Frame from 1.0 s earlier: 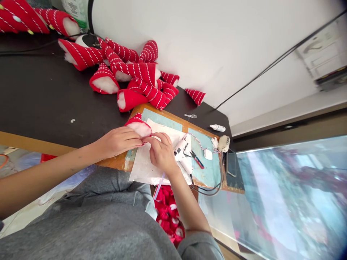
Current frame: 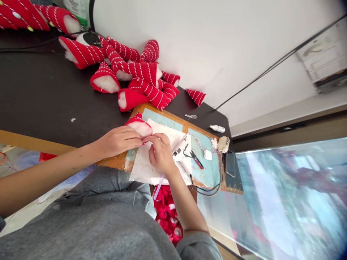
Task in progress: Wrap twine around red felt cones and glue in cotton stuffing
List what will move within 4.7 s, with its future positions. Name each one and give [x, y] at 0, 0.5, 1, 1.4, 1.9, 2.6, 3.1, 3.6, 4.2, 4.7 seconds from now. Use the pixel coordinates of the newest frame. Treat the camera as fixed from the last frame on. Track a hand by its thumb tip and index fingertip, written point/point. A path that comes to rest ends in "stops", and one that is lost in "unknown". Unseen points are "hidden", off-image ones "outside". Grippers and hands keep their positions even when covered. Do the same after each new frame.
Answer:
twine-wrapped red felt cone: [139, 126] [139, 127] [140, 126] [139, 127] [140, 128] [139, 128] [139, 129] [148, 146] [133, 157] [138, 151]
left hand: [140, 143]/[143, 146] [140, 143]/[142, 145] [139, 142]/[141, 145] [137, 143]/[141, 147] [138, 144]/[139, 147] [139, 141]/[139, 144] [137, 144]/[138, 148] [144, 119]/[136, 120] [138, 128]/[132, 120] [136, 129]/[133, 127]
right hand: [154, 148]/[143, 142] [154, 148]/[141, 140] [150, 142]/[145, 138] [148, 143]/[147, 139] [148, 141]/[149, 140] [150, 143]/[148, 144] [150, 143]/[149, 144] [151, 132]/[165, 111] [131, 144]/[155, 121] [139, 144]/[156, 124]

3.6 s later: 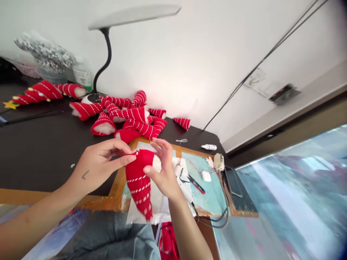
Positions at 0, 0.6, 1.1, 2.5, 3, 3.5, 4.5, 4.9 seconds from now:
twine-wrapped red felt cone: [140, 179] [128, 192] [132, 186] [128, 193] [130, 194] [133, 196] stops
white hot glue gun: [181, 173] [181, 173] [181, 173] [181, 173] [181, 173] [177, 178] [160, 197] [161, 196]
left hand: [135, 156]/[129, 157] [131, 163]/[126, 158] [129, 165]/[127, 163] [130, 173]/[124, 171] [134, 169]/[128, 169] [137, 169]/[132, 166] stops
right hand: [141, 166]/[153, 145] [126, 180]/[145, 155] [133, 179]/[147, 157] [171, 174]/[171, 174] [184, 190]/[189, 177] unknown

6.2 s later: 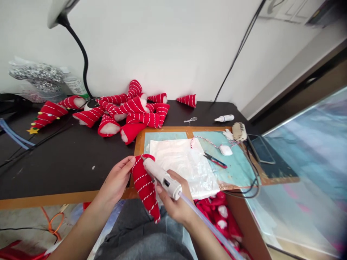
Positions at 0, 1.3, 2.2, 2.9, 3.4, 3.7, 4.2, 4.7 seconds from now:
twine-wrapped red felt cone: [145, 184] [158, 143] [162, 143] [156, 140] [144, 135] [143, 133] [112, 92] [96, 91]
white hot glue gun: [162, 178] [191, 148] stops
left hand: [139, 158]/[139, 162] [143, 152]/[139, 141] [166, 149]/[163, 130] [160, 139]/[158, 132] [145, 127]/[148, 127] [145, 126]/[147, 126] [118, 78]/[108, 74] [150, 124]/[150, 122]
right hand: [157, 184]/[161, 191] [156, 153]/[155, 136] [159, 134]/[157, 133] [147, 125]/[147, 123] [149, 131]/[149, 131] [153, 127]/[157, 133] [158, 120]/[152, 126] [154, 124]/[149, 124]

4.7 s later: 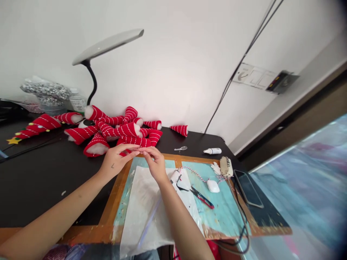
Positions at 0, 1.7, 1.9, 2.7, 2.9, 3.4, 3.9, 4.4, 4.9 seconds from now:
white hot glue gun: [178, 179] [178, 179] [178, 179] [178, 179] [178, 179] [178, 179] [178, 179] [174, 188] [154, 203]
plain red felt cone: [126, 152] [126, 152] [126, 152] [112, 153] [127, 163] [129, 171] [117, 195] [120, 191] [118, 195]
left hand: [139, 151]/[139, 149] [31, 126]/[54, 139] [39, 132]/[25, 117] [108, 152]/[110, 147] [121, 158]/[124, 155] [131, 179]/[130, 158] [133, 171]/[137, 174] [129, 167]/[135, 171] [130, 172]/[134, 177]
right hand: [142, 151]/[137, 151] [170, 139]/[167, 157] [165, 142]/[159, 149] [142, 153]/[137, 149] [128, 161]/[130, 151] [134, 152]/[132, 154] [174, 195]/[177, 176] [177, 197]/[177, 190] [143, 211]/[143, 213]

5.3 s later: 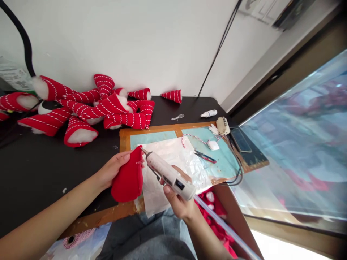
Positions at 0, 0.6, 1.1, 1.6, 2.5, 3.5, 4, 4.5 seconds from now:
white hot glue gun: [170, 176] [168, 176] [168, 178] [165, 179] [181, 182] [171, 181] [170, 177] [167, 176]
plain red felt cone: [129, 178] [129, 179] [130, 178] [129, 178] [121, 152] stops
left hand: [133, 155]/[140, 157] [133, 155]/[139, 159] [133, 154]/[138, 159] [132, 152]/[138, 156] [131, 151]/[130, 145] [128, 152]/[130, 148] stops
right hand: [165, 187]/[162, 188] [159, 186]/[160, 187] [159, 187]/[159, 187] [157, 189]/[157, 189] [172, 191]/[164, 185] [162, 185]/[164, 190] [161, 180]/[163, 186] [160, 179]/[162, 182]

